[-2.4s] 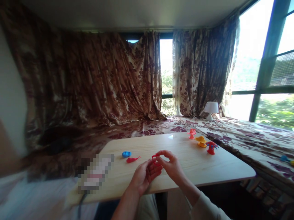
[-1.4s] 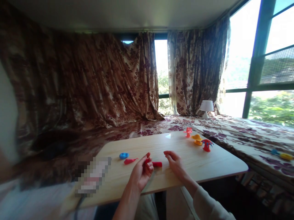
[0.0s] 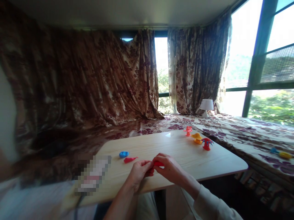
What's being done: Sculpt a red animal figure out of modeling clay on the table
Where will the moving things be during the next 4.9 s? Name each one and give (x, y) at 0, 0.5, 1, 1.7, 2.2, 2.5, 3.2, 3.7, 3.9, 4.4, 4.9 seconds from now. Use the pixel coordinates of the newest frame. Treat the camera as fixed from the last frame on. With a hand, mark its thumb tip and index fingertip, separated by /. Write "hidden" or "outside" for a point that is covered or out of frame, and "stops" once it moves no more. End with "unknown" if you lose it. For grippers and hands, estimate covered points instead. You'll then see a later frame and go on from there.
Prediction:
red clay roll: (158, 164) (161, 160) (159, 158) (158, 157) (158, 158) (157, 159) (158, 161) (158, 162) (160, 154) (166, 155) (162, 158)
small red clay lump: (150, 171) (143, 164) (146, 161) (142, 160) (148, 162) (144, 161) stops
left hand: (155, 162)/(155, 164) (147, 161)/(144, 161) (148, 161)/(148, 157) (149, 155)/(148, 153) (154, 160)/(154, 155) (150, 156)/(151, 154) (153, 159)/(154, 157) (149, 157)/(149, 154) (149, 157)/(150, 154) (149, 158)/(150, 155) (149, 158)/(151, 156)
right hand: (157, 165)/(152, 166) (164, 161)/(159, 162) (157, 160)/(154, 158) (160, 158)/(156, 157) (159, 159)/(155, 157) (158, 158)/(156, 158) (155, 162)/(154, 161) (158, 158)/(161, 161) (157, 153)/(161, 159) (164, 160)/(164, 160) (162, 158)/(162, 159)

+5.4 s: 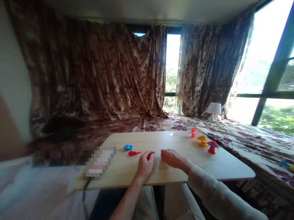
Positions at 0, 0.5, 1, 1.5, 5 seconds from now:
left hand: (153, 154)/(155, 153) (159, 157)/(158, 151) (157, 155)/(157, 153) (148, 151)/(148, 148) unknown
right hand: (163, 154)/(164, 158) (160, 148)/(159, 158) (160, 155)/(157, 153) (161, 159)/(159, 153) (134, 179)/(131, 159)

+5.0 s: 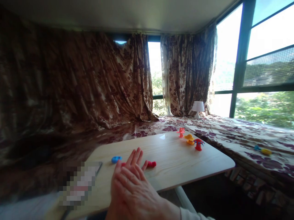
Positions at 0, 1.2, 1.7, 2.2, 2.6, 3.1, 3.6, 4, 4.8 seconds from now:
red clay roll: (151, 164) (146, 159) (146, 161) (147, 160) (146, 158) (148, 159) (150, 160) (150, 159) (156, 165)
right hand: (119, 197)/(115, 173) (150, 159)/(145, 160) (148, 160)/(145, 158) (147, 162)/(145, 159) (147, 161)/(144, 162) (149, 160)/(147, 159) (149, 160)/(147, 157) (149, 160)/(147, 159) (159, 163)/(156, 163)

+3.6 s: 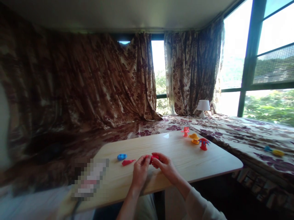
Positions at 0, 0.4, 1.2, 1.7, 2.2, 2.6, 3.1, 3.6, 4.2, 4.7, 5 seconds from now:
red clay roll: (154, 158) (154, 157) (160, 163) (164, 166) (169, 168) hidden hidden hidden hidden (159, 169) (159, 168)
left hand: (150, 156)/(152, 155) (151, 159)/(152, 155) (148, 160)/(151, 157) (136, 158)/(138, 156) stops
right hand: (153, 158)/(151, 155) (153, 158)/(151, 157) (163, 161)/(160, 161) (158, 178)/(153, 167) (157, 181)/(154, 168) (153, 164)/(153, 156) (152, 159)/(152, 153) (152, 161)/(152, 156) (152, 163)/(151, 157) (154, 180)/(153, 167) (152, 162)/(150, 157)

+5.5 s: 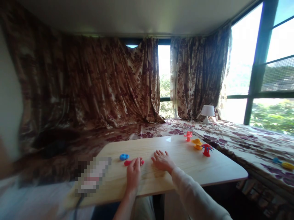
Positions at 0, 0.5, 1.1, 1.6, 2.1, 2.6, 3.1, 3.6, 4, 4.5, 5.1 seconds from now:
red clay roll: (159, 169) (158, 167) (158, 168) (163, 164) (158, 162) (159, 163) (157, 157) (158, 157) (157, 156) stops
left hand: (139, 157)/(142, 158) (139, 157)/(142, 158) (140, 158)/(143, 158) (157, 163)/(160, 159) (150, 163)/(154, 161) (154, 167)/(155, 161) (152, 160)/(154, 158) (153, 161)/(154, 155) (152, 161)/(152, 155) (150, 162)/(150, 156) (149, 163)/(150, 157)
right hand: (153, 160)/(151, 157) (154, 171)/(155, 163) (156, 174)/(156, 165) (171, 163)/(165, 158) (166, 163)/(162, 162) (166, 165)/(159, 161) (163, 159)/(158, 156) (161, 160)/(157, 156) (159, 159)/(156, 154) (159, 159)/(156, 154) (159, 161)/(155, 157)

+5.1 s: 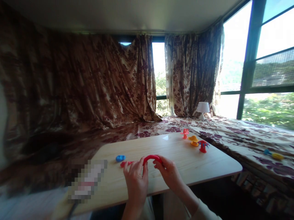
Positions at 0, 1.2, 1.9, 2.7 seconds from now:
red clay roll: (153, 156) (152, 158) (152, 158) (164, 157)
left hand: (146, 164)/(146, 157) (149, 161)/(149, 160) (148, 164)/(148, 159) (139, 163)/(143, 162)
right hand: (156, 161)/(152, 158) (158, 162)/(154, 155) (158, 161)/(155, 160) (171, 154)/(167, 154)

